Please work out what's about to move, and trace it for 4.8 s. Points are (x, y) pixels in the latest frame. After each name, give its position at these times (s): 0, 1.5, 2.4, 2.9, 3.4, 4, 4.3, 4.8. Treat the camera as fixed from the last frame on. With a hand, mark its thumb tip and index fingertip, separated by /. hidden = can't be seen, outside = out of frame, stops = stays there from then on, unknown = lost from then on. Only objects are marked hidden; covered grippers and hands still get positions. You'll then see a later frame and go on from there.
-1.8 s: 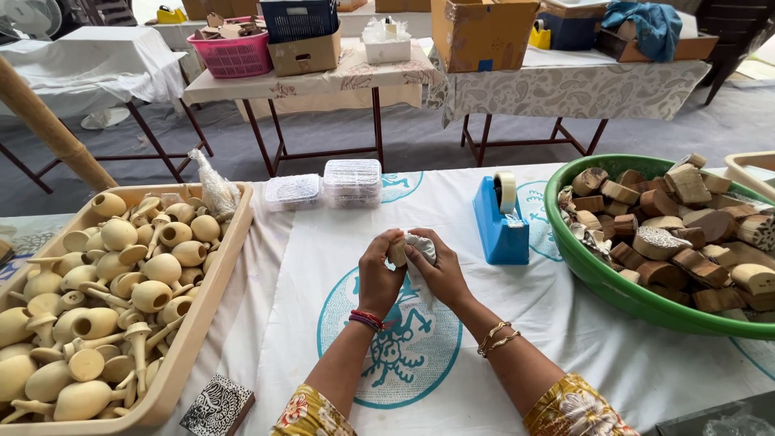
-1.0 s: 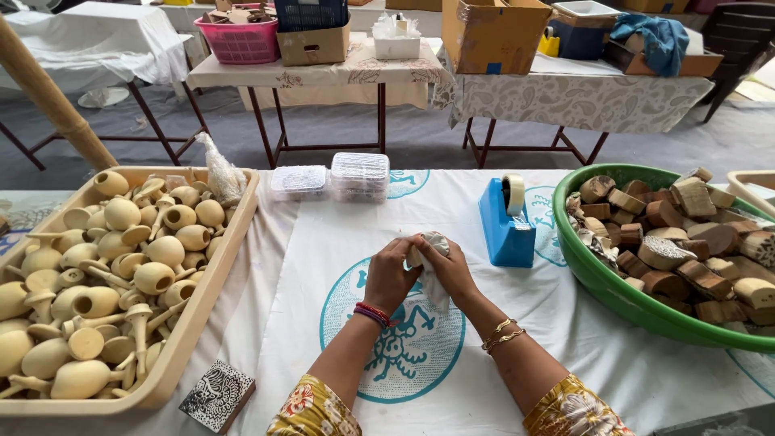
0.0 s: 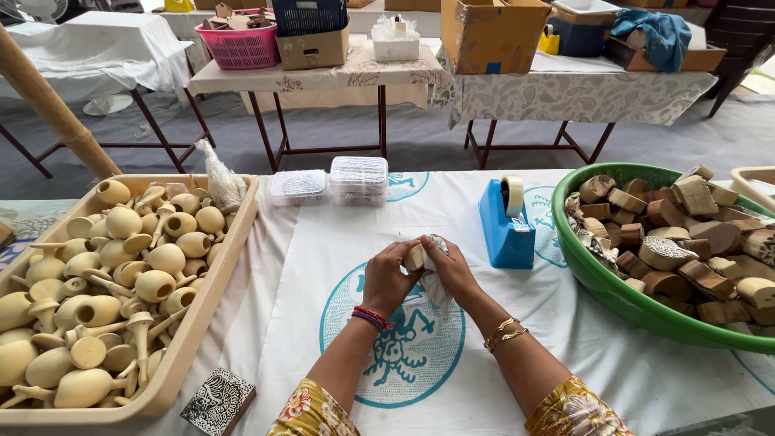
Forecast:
small carved wooden printing block: (414, 258) (402, 253) (402, 247) (398, 255) (400, 269) (401, 258) (410, 264) (408, 262)
white wiping rag: (436, 271) (427, 269) (421, 248) (420, 263) (418, 260) (414, 263) (434, 253) (432, 256)
left hand: (426, 268)/(421, 240) (413, 262)/(408, 240) (406, 241)/(409, 237) (389, 237)/(401, 244) (396, 239)/(409, 245) (397, 241)/(412, 244) (408, 241)/(423, 238) (406, 241)/(414, 230)
right hand: (425, 237)/(415, 247) (414, 246)/(411, 258) (427, 239)/(417, 221) (411, 253)/(401, 235) (404, 274)/(403, 244) (399, 279)/(403, 238) (423, 258)/(418, 250) (424, 251)/(413, 246)

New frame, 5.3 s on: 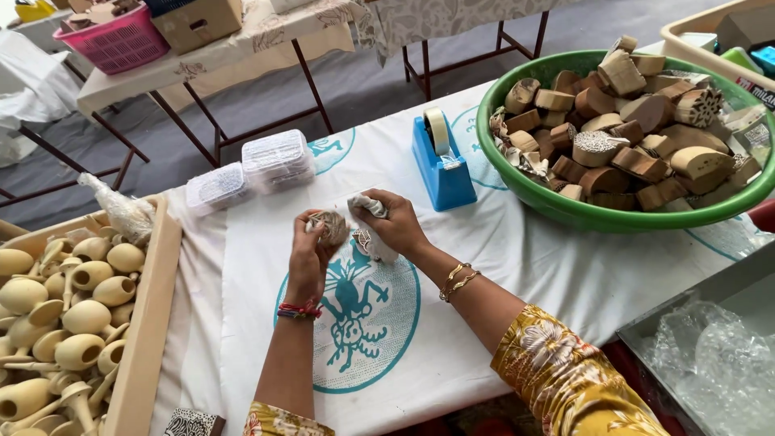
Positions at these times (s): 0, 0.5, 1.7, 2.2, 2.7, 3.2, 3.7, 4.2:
small carved wooden printing block: (328, 228) (344, 228) (332, 220) (336, 222) stops
white wiping rag: (371, 220) (367, 228) (357, 228) (359, 226) (366, 220) stops
left hand: (318, 223)/(322, 210) (348, 228)/(344, 207) (336, 220)/(325, 205) (330, 222)/(333, 209) (335, 223)/(340, 213) (337, 227)/(339, 215) (331, 223)/(333, 211) (334, 224)/(336, 208)
right hand: (355, 212)/(354, 202) (356, 208)/(346, 197) (355, 208)/(347, 199) (351, 234)/(340, 203) (362, 225)/(353, 208) (353, 234)/(346, 212) stops

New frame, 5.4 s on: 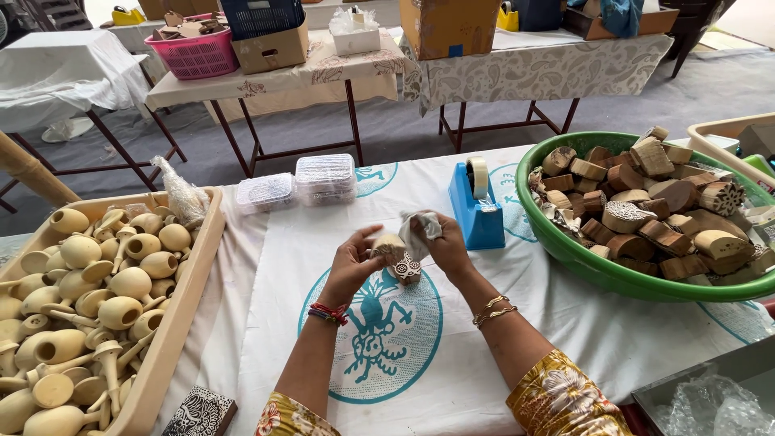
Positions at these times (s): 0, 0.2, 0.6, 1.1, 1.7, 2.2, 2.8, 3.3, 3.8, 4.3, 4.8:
small carved wooden printing block: (387, 248) (382, 253) (383, 256) (378, 239) (381, 259) (372, 269) (361, 266) (361, 272) (373, 266) (359, 258) (359, 273)
white wiping rag: (419, 230) (411, 241) (413, 244) (415, 234) (406, 252) (399, 260) (395, 259) (393, 269) (389, 265) (375, 265) (376, 278)
left hand: (390, 258)/(384, 226) (392, 264)/(388, 241) (395, 271)/(390, 246) (384, 250)/(379, 220) (360, 235)/(380, 222) (356, 230)/(367, 231) (341, 230)/(353, 230) (341, 226)/(358, 229) (361, 241)/(374, 223) (386, 326)/(387, 301) (374, 311)/(360, 288)
right hand: (413, 221)/(407, 222) (398, 251)/(393, 238) (399, 261)/(397, 247) (402, 238)/(403, 227) (392, 258)/(389, 248) (380, 266)/(377, 256) (378, 266)/(374, 253) (377, 283)/(361, 251) (368, 282)/(368, 270) (370, 274)/(364, 246) (374, 289)/(364, 259)

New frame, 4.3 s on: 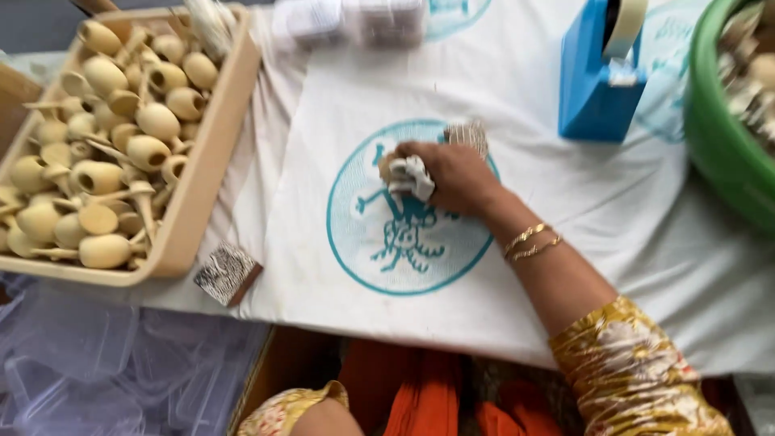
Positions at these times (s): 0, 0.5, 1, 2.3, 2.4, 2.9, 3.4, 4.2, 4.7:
small carved wooden printing block: (390, 167) (393, 184) (427, 120) (421, 162) (418, 162) (415, 165) (415, 165) (427, 164) (426, 154)
white wiping rag: (412, 177) (415, 192) (457, 138) (457, 155) (451, 158) (453, 162) (452, 167) (458, 156) (443, 160)
left hand: (391, 294)/(405, 249) (372, 277)/(366, 231) (378, 115)/(376, 101) (407, 130)/(443, 131) (402, 129)/(439, 138) (403, 130)/(438, 140) (401, 130)/(428, 151) (412, 133)/(436, 154) (411, 134)/(437, 145)
right hand: (404, 189)/(398, 151) (412, 205)/(400, 166) (441, 131)/(435, 127) (432, 145)/(428, 135) (427, 165)/(419, 138) (425, 159)/(418, 149) (430, 146)/(418, 145) (434, 140)/(430, 144) (411, 185)/(420, 143)

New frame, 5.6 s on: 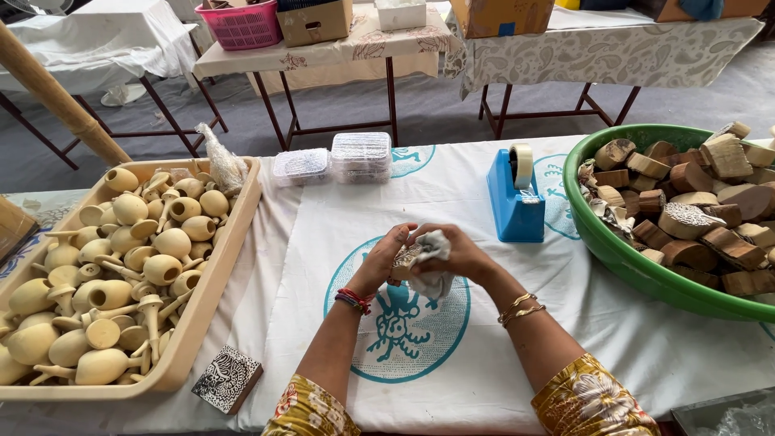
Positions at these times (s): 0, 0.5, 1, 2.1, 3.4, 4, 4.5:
small carved wooden printing block: (404, 262) (402, 256) (405, 254) (382, 216) (400, 237) (400, 237) (392, 238)
white wiping rag: (431, 260) (429, 261) (429, 260) (430, 259) (411, 232) (414, 226) (399, 229)
left hand: (402, 230)/(416, 229) (385, 221)/(405, 223) (385, 222)/(404, 222) (387, 219)/(390, 213) (382, 216)/(405, 232) (382, 215)/(406, 228) (372, 213)/(395, 227)
right hand: (413, 269)/(408, 249) (411, 282)/(395, 240) (412, 283)/(395, 234) (403, 261)/(416, 195) (408, 237)/(407, 224) (408, 233)/(406, 215) (406, 240)/(396, 223)

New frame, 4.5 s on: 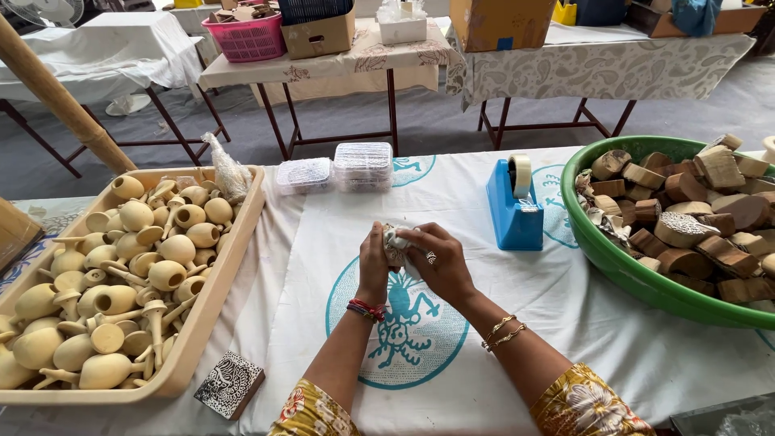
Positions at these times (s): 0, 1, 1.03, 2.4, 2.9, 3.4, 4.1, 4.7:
white wiping rag: (398, 240) (389, 248) (392, 245) (407, 251) (425, 253) (421, 249) (420, 246) (448, 237)
left hand: (372, 224)/(395, 238) (365, 225)/(385, 238) (368, 226)/(389, 239) (370, 226)/(391, 233) (394, 236)/(413, 248) (388, 234)/(408, 248) (385, 233)/(407, 249) (378, 230)/(382, 230)
right hand: (405, 251)/(396, 234) (390, 268)/(384, 253) (396, 261)/(390, 247) (409, 249)/(408, 239) (421, 233)/(421, 224) (416, 238)/(415, 228) (418, 235)/(420, 227) (450, 222)/(453, 216)

